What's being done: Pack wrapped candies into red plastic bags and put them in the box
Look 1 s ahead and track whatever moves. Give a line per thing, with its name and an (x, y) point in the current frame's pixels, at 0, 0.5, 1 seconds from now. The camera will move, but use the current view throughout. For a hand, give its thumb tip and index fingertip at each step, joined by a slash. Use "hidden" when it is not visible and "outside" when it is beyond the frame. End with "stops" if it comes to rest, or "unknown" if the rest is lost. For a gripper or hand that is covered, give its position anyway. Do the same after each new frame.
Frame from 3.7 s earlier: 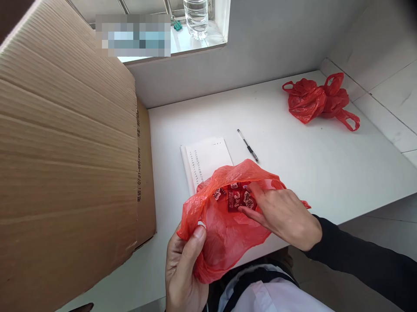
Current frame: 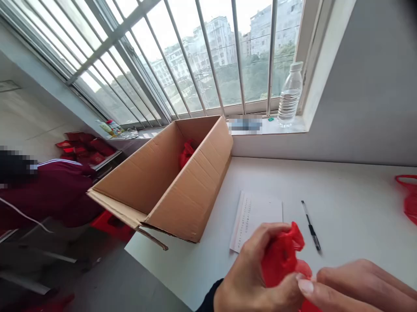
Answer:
red plastic bag of candies: (285, 260) (256, 258) (222, 260)
left hand: (314, 285)/(295, 235) (254, 251)/(257, 235) (238, 266)/(236, 285)

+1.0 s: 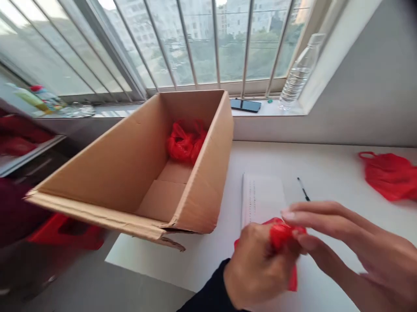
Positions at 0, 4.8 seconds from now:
red plastic bag of candies: (390, 176) (342, 226)
left hand: (309, 248)/(305, 269) (303, 233)/(304, 215)

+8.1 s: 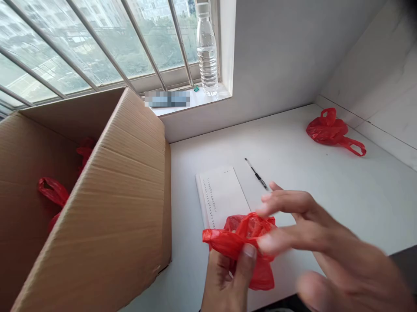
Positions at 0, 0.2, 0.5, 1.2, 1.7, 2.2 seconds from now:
red plastic bag of candies: (244, 247) (243, 247) (242, 248) (237, 250) (230, 255) (240, 253)

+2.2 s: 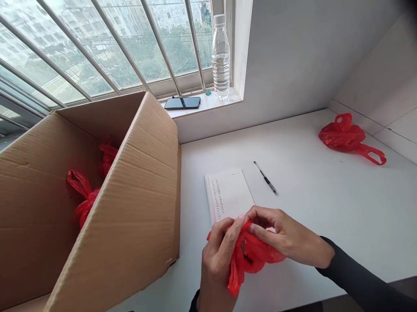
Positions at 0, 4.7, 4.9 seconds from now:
red plastic bag of candies: (342, 136) (346, 244) (333, 252)
left hand: (238, 242)/(247, 218) (257, 248)/(250, 235) (256, 244)/(249, 227)
right hand: (247, 226)/(246, 235) (316, 231)/(301, 217) (304, 243)/(296, 242)

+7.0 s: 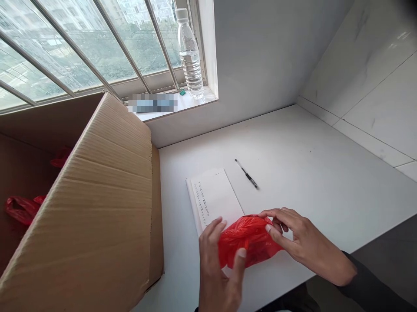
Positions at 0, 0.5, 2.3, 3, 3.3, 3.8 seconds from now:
red plastic bag of candies: (249, 241) (249, 238) (249, 270) (243, 269) (243, 268) (246, 263)
left hand: (233, 243)/(225, 225) (218, 240)/(219, 236) (221, 234)/(231, 239) (235, 239)/(238, 242) (226, 231)/(232, 260) (227, 230)/(235, 254)
right hand: (269, 224)/(261, 221) (271, 222)/(264, 204) (253, 226)/(237, 226) (237, 241)/(219, 221) (239, 243)/(226, 211) (239, 221)/(242, 232)

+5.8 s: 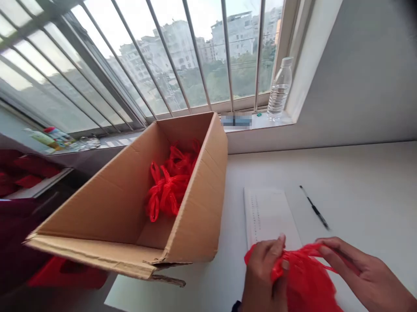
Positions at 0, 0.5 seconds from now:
red plastic bag of candies: (305, 282) (293, 261)
left hand: (289, 268)/(287, 236) (251, 248)/(254, 239)
right hand: (316, 257)/(314, 254) (352, 250)/(349, 264)

